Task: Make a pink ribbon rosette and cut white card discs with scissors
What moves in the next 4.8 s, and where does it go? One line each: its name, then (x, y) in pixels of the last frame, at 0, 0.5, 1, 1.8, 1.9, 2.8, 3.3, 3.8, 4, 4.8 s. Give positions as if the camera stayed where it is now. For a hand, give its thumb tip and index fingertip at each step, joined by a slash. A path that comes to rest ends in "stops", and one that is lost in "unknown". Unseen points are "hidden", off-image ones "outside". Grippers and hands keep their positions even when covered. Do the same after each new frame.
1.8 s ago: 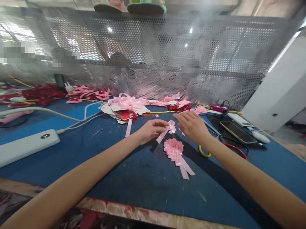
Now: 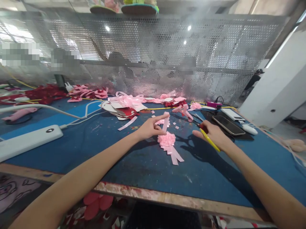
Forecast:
red and yellow handled scissors: (203, 132) (192, 140) (190, 142) (195, 134) (199, 132) (195, 134) (193, 136) (192, 139) stops
pink ribbon strip: (165, 125) (171, 128) (175, 126) (177, 125) (180, 121) (177, 125) (176, 126) (174, 126) stops
left hand: (167, 134)/(169, 116) (170, 141)/(176, 123) (172, 145)/(179, 125) (168, 135)/(165, 131) (168, 142)/(167, 134) (171, 130)/(170, 131) (173, 134)/(171, 128) (171, 132)/(171, 124) stops
right hand: (193, 132)/(201, 131) (185, 145)/(194, 143) (183, 145)/(194, 147) (187, 134)/(200, 138) (189, 131)/(202, 136) (188, 135)/(201, 137) (188, 136)/(199, 138) (183, 141)/(194, 148) (184, 140)/(196, 152) (182, 145)/(178, 150)

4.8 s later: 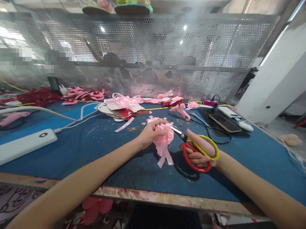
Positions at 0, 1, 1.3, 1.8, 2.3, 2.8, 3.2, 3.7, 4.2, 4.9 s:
pink ribbon rosette: (164, 137) (169, 143) (169, 144) (171, 144) (167, 137) (148, 121) (157, 130) (156, 129) (155, 133) (150, 133)
red and yellow handled scissors: (187, 141) (186, 136) (186, 136) (186, 136) (186, 136) (186, 136) (186, 136) (185, 136) (190, 138) (196, 130)
pink ribbon strip: (169, 125) (177, 136) (178, 136) (180, 134) (174, 127) (150, 111) (151, 113) (151, 115) (151, 118) (167, 144)
left hand: (169, 133)/(169, 125) (175, 138)/(173, 132) (176, 140)/(174, 135) (177, 140)/(176, 135) (169, 131)/(167, 126) (149, 114)/(141, 109) (159, 123)/(153, 120) (158, 123)/(153, 120) (157, 124)/(157, 124) (172, 136)/(170, 136)
right hand: (179, 145)/(176, 150) (178, 137)/(176, 136) (182, 132)/(180, 138) (182, 132)/(180, 136) (190, 125)/(187, 128) (199, 120)/(199, 122) (188, 132)/(189, 135) (190, 137)/(194, 138) (198, 140)/(198, 140) (190, 132)/(197, 130)

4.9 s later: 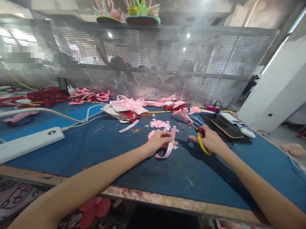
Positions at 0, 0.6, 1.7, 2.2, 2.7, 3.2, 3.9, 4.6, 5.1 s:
red and yellow handled scissors: (199, 133) (192, 137) (193, 137) (193, 137) (193, 137) (193, 137) (194, 139) (193, 146) (191, 147)
pink ribbon strip: (170, 146) (167, 147) (179, 165) (175, 166) (176, 167) (177, 168) (166, 141) (167, 143) (170, 147)
left hand: (176, 138)/(173, 138) (175, 137)/(169, 130) (183, 143)/(176, 137) (181, 145)/(176, 138) (182, 146)/(177, 140) (183, 150)/(182, 148) (168, 132)/(169, 127) (170, 137)/(173, 129) (174, 144)/(177, 135)
right hand: (192, 135)/(200, 133) (190, 136)/(190, 132) (184, 142)/(180, 143) (179, 143)/(178, 144) (180, 143)/(181, 146) (180, 142)/(181, 146) (202, 144)/(202, 144) (187, 153)/(199, 155) (184, 155)/(197, 157)

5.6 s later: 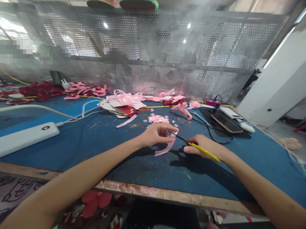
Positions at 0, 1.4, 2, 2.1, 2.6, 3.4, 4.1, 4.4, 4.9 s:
pink ribbon rosette: (154, 129) (154, 129) (154, 129) (154, 129) (154, 129) (156, 131) (172, 138) (175, 144) (174, 144)
red and yellow handled scissors: (188, 143) (188, 143) (192, 135) (195, 136) stops
pink ribbon strip: (168, 147) (164, 148) (164, 150) (165, 155) (156, 118) (147, 119) (140, 120) stops
left hand: (174, 141)/(178, 133) (170, 138)/(174, 130) (173, 143)/(178, 136) (174, 145)/(179, 139) (156, 118)/(158, 115) (158, 126)/(154, 122) (176, 140)/(171, 129) (179, 142)/(177, 135) (179, 142)/(174, 132)
right hand: (182, 151)/(195, 153) (179, 145)/(194, 153) (185, 138)/(185, 132) (181, 138)/(181, 137) (184, 132)/(186, 135) (186, 130)/(187, 130) (186, 128)/(187, 129) (182, 133)/(183, 134) (180, 138)/(181, 132)

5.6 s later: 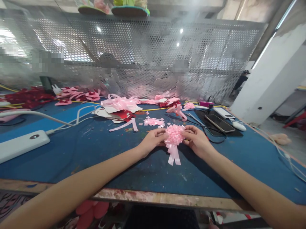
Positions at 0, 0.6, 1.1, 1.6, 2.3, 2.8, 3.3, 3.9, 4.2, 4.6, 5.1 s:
pink ribbon rosette: (174, 136) (171, 140) (171, 139) (164, 133) (163, 134) (163, 135) (163, 137) (165, 138) stops
small pink ribbon piece: (183, 128) (180, 131) (181, 129) (185, 128) (191, 122) (179, 131) (179, 134) (179, 135) (180, 134) (183, 134) (183, 134)
left hand: (170, 134)/(171, 131) (166, 128)/(171, 130) (171, 138)/(169, 132) (167, 136)/(164, 132) (166, 136)/(166, 132) (166, 136)/(166, 133) (166, 138)/(166, 135) (168, 138)/(168, 135) stops
right hand: (181, 133)/(185, 129) (178, 135)/(183, 131) (181, 130)/(183, 131) (185, 127)/(187, 128) (190, 122)/(192, 120) (180, 134)/(182, 131) (181, 132)/(181, 131) (180, 133)/(181, 131) (181, 133)/(181, 130) (185, 130)/(186, 129) (185, 131)/(187, 128)

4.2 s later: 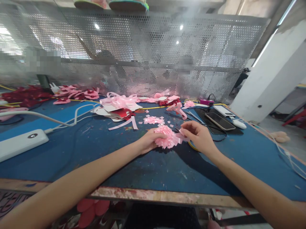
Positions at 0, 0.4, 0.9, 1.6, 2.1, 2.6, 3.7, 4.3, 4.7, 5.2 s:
pink ribbon rosette: (166, 137) (166, 137) (166, 137) (167, 138) (166, 138) (166, 138) (167, 144) stops
left hand: (170, 137)/(169, 134) (169, 138)/(169, 135) (169, 137)/(169, 135) (170, 138)/(169, 135) (169, 138)/(170, 135) (170, 138)/(170, 135) (173, 139)/(173, 141) (173, 138)/(172, 140) (174, 138)/(169, 136) (173, 139)/(166, 131)
right hand: (181, 131)/(182, 128) (185, 128)/(187, 127) (185, 129)/(188, 126) (185, 127)/(186, 126) (185, 129)/(193, 124) (188, 123)/(188, 123) (175, 138)/(174, 131) (172, 140)/(173, 144) stops

